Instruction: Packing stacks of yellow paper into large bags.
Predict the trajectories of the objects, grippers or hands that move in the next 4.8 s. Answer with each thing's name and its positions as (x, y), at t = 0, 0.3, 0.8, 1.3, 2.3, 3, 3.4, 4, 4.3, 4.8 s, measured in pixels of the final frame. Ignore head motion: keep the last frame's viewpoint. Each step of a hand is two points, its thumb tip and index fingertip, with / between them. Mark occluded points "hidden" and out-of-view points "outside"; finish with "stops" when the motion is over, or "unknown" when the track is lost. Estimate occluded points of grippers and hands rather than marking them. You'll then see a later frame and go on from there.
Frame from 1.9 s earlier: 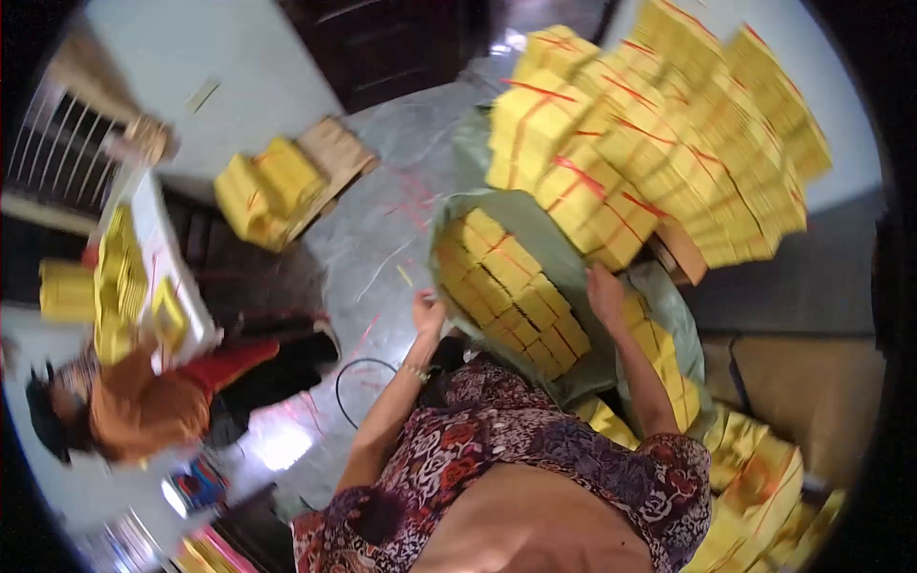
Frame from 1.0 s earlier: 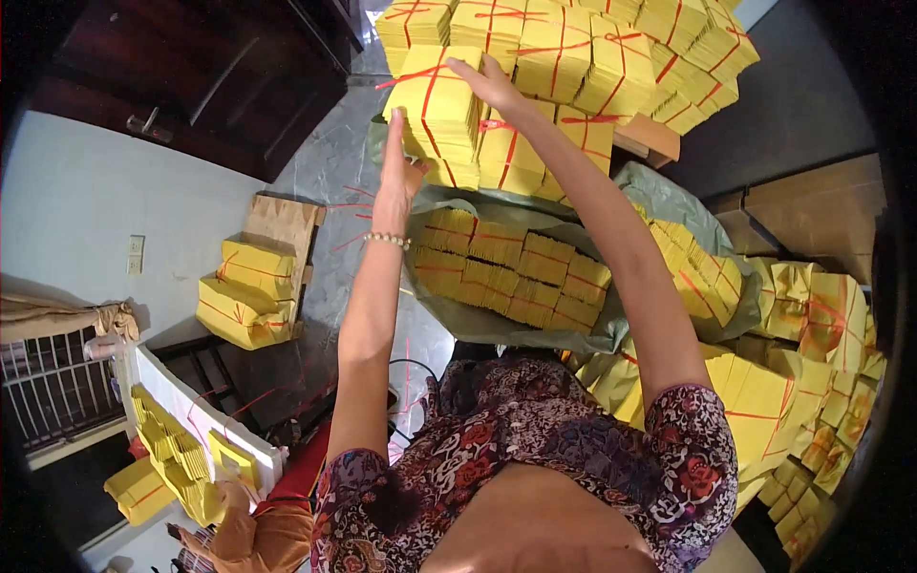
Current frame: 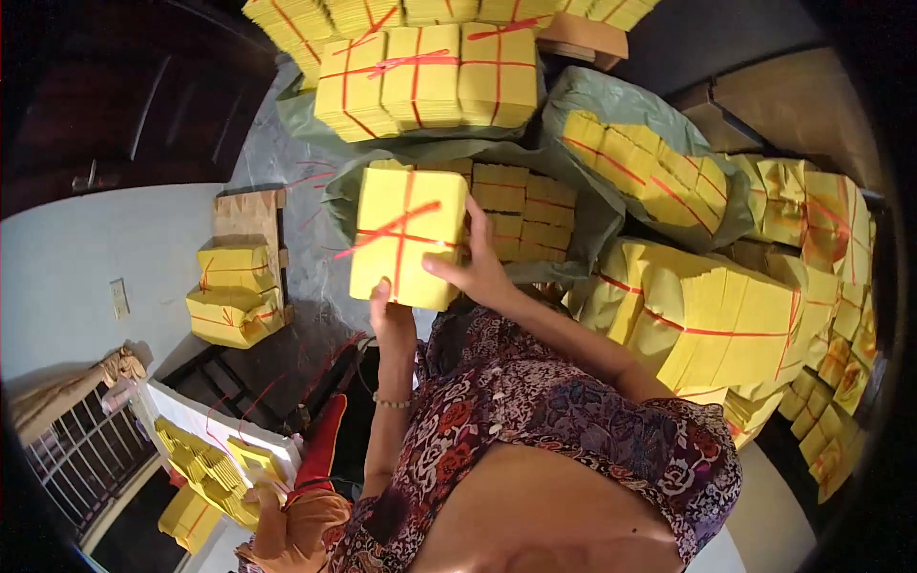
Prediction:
yellow paper bundle tied with red ribbon: (410, 236) (486, 222) (531, 211) (548, 215) (553, 221) stops
yellow paper bundle tied with red ribbon: (499, 72) (499, 72) (499, 72) (499, 72) (499, 72) (493, 72) (494, 79) (496, 94) (515, 107) (473, 231)
left hand: (383, 277)/(383, 251) (476, 240)/(431, 210) (562, 211)/(521, 176) (539, 194)/(513, 186) (539, 207)/(523, 201) (468, 115)/(468, 123) (466, 101)/(472, 110) (468, 113)/(481, 110) (467, 140)/(480, 123) (440, 252)/(405, 215)
right hand: (430, 258)/(463, 196) (533, 243)/(552, 221) (617, 202)/(621, 198) (587, 224)/(599, 216) (577, 220)/(592, 204) (510, 69)/(522, 75) (517, 99)/(524, 99) (519, 66)/(534, 58) (556, 114)/(578, 104) (534, 248)/(540, 239)

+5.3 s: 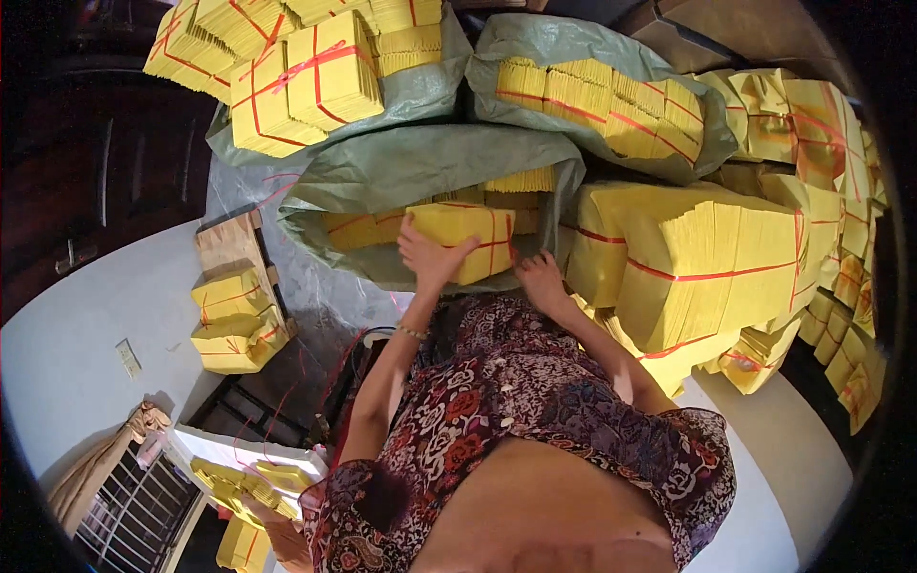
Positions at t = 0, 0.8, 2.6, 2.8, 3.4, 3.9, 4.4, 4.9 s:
yellow paper bundle tied with red ribbon: (463, 239) (515, 226) (501, 223) stops
yellow paper bundle tied with red ribbon: (332, 72) (332, 72) (332, 72) (332, 72) (332, 72) (331, 74) (337, 74) (325, 107)
left hand: (473, 241)/(408, 216) (505, 212)/(473, 195) (289, 237)/(284, 233) (286, 242)/(276, 239) (282, 222)/(277, 226) (336, 137)/(341, 135) (314, 110)/(340, 105) (310, 170)/(320, 135)
right hand: (527, 281)/(522, 273) (554, 220)/(571, 211) (586, 140)/(585, 147) (556, 131)/(570, 121) (458, 115)/(452, 103) (357, 38)/(373, 23) (340, 40)/(355, 21) (344, 77)/(357, 45)

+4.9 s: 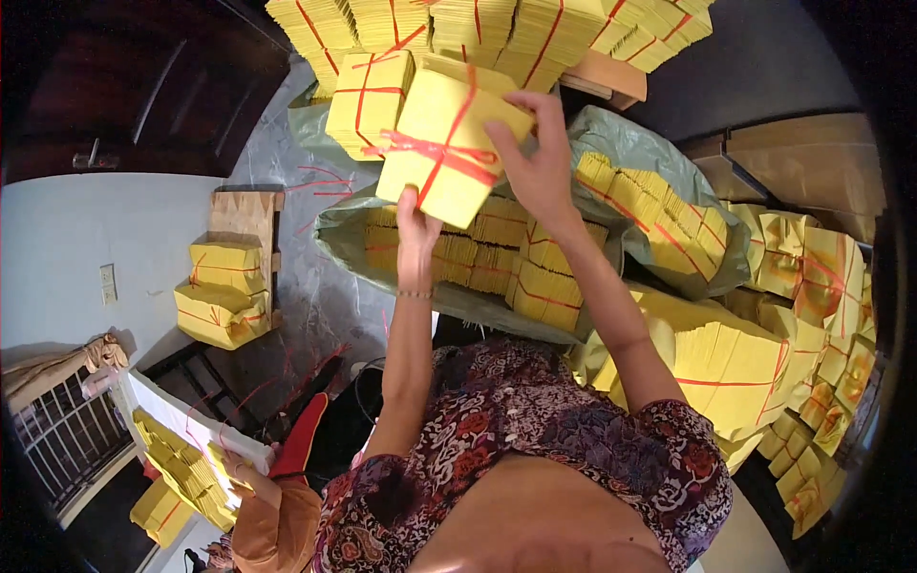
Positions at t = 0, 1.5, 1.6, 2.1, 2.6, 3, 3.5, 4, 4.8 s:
yellow paper bundle tied with red ribbon: (451, 139) (495, 224) (499, 224) (506, 229) stops
yellow paper bundle tied with red ribbon: (368, 103) (368, 103) (368, 103) (368, 103) (388, 103) (380, 112) (399, 219) (410, 244) (414, 226)
left hand: (404, 188)/(418, 157) (533, 219)/(477, 181) (539, 217)/(483, 181) (454, 186)/(419, 166) (363, 116)/(376, 119) (355, 137)/(364, 133) (380, 241)/(327, 199) (430, 255)/(385, 203) (443, 244)/(402, 196)
right hand: (493, 126)/(514, 102) (537, 262)/(543, 250) (536, 263)/(542, 250) (524, 205)/(526, 198) (409, 66)/(424, 55) (399, 87)/(420, 62) (454, 238)/(465, 215) (474, 224)/(471, 200) (413, 155)/(420, 152)

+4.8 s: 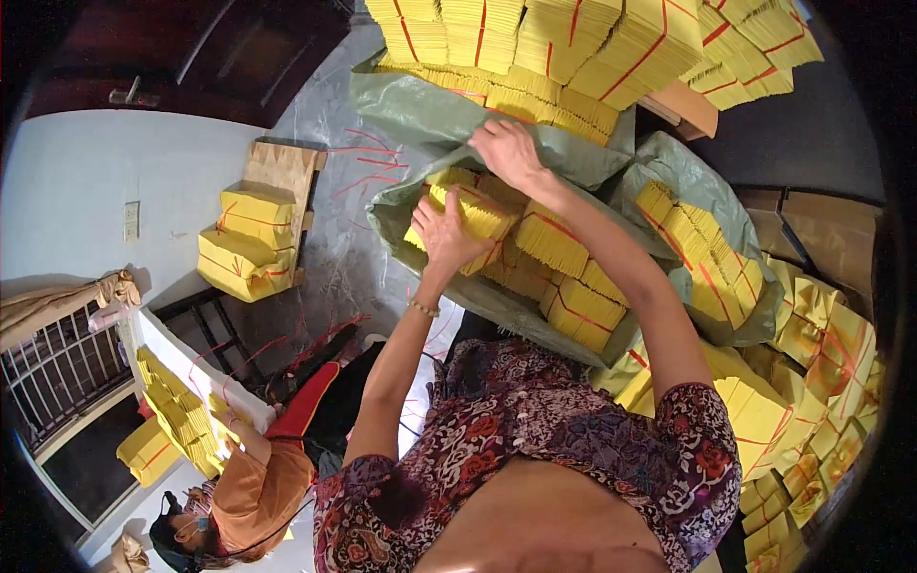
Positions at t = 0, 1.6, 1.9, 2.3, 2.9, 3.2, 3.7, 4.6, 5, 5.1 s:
yellow paper bundle tied with red ribbon: (463, 219) (429, 193) (434, 188) (423, 194) stops
yellow paper bundle tied with red ribbon: (658, 37) (658, 37) (658, 37) (658, 37) (658, 37) (656, 10) (685, 50) (470, 268) (461, 245) (472, 236)
left hand: (489, 242)/(455, 186) (448, 199)/(397, 175) (416, 239)/(391, 233) (408, 238)/(394, 234) (508, 162)/(492, 142) (575, 76)/(563, 75) (631, 68)/(596, 54) (491, 290)/(423, 259) (510, 278)/(439, 241) (517, 274)/(456, 235)
right hand: (473, 145)/(481, 143) (466, 189)/(461, 191) (467, 184)/(457, 194) (466, 203)/(459, 208) (679, 55)/(678, 62) (666, 25)/(649, 34) (682, 82)/(670, 67) (513, 300)/(485, 278) (509, 278)/(478, 261) (516, 268)/(482, 254)

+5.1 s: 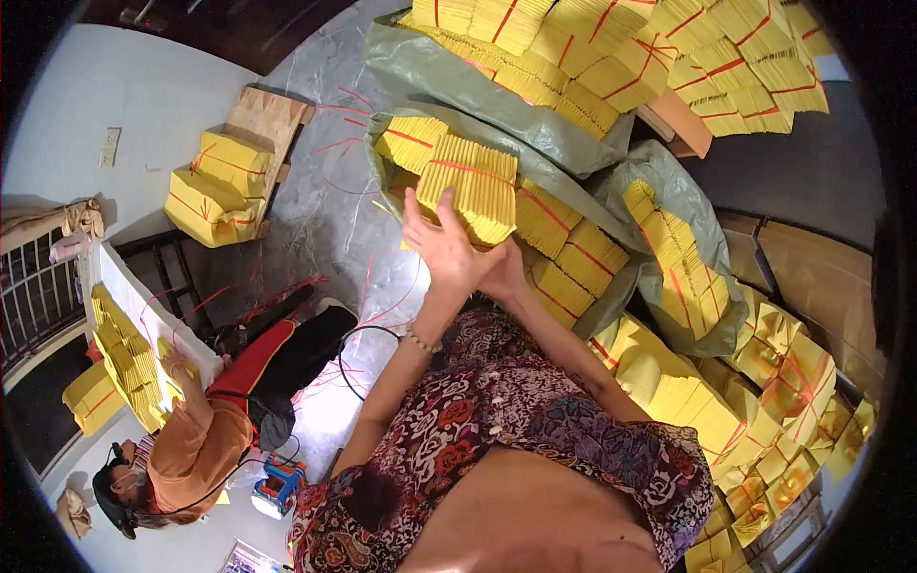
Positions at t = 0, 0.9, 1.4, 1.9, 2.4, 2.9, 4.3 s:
yellow paper bundle tied with red ribbon: (467, 188) (490, 190) (541, 188) (513, 187) (513, 171) (501, 155) (499, 154)
left hand: (499, 240)/(448, 189) (495, 218)/(454, 169) (529, 214)/(507, 164) (516, 202)/(489, 157) (528, 186)/(506, 141) (527, 166)/(500, 125) (518, 186)/(494, 136)
right hand: (497, 236)/(464, 218) (532, 172)/(528, 160) (528, 197)/(530, 183) (538, 158)/(533, 140) (536, 178)/(532, 165) (506, 213)/(527, 158) (567, 168)/(560, 137)

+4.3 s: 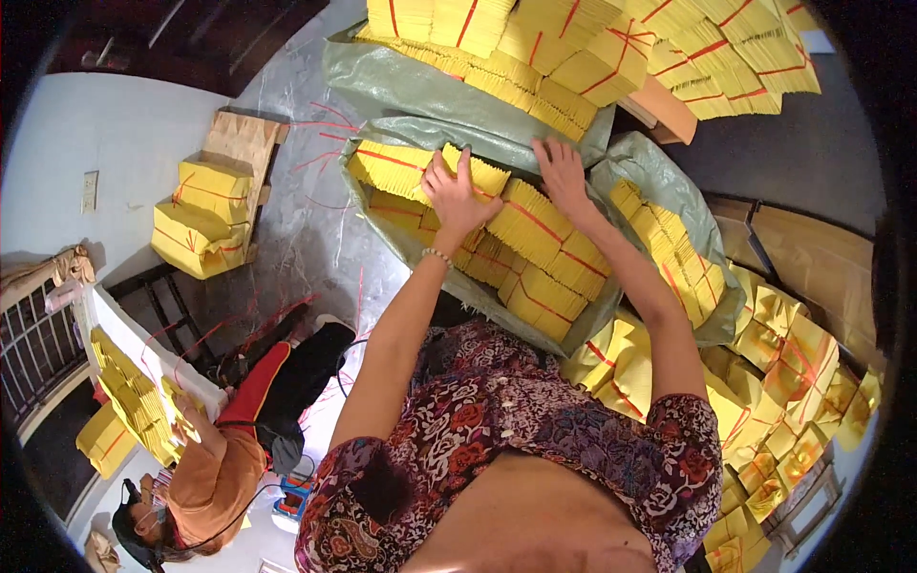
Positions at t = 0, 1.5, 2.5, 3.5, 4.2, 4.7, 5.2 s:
yellow paper bundle tied with red ribbon: (470, 179) (455, 193) stops
yellow paper bundle tied with red ribbon: hidden outside (466, 234) (482, 276) (489, 276) (497, 281) (490, 277)
left hand: (498, 197)/(468, 148) (558, 15)/(520, 14) (422, 251)/(386, 210) (501, 290)/(465, 239) (493, 269)/(454, 229) (497, 253)/(500, 256) (491, 250)/(478, 234)
right hand: (548, 171)/(538, 141) (590, 19)/(596, 18) (448, 307)/(465, 272) (429, 351)/(422, 332) (466, 351)/(467, 332) (529, 322)/(551, 295) (534, 300)/(544, 281)

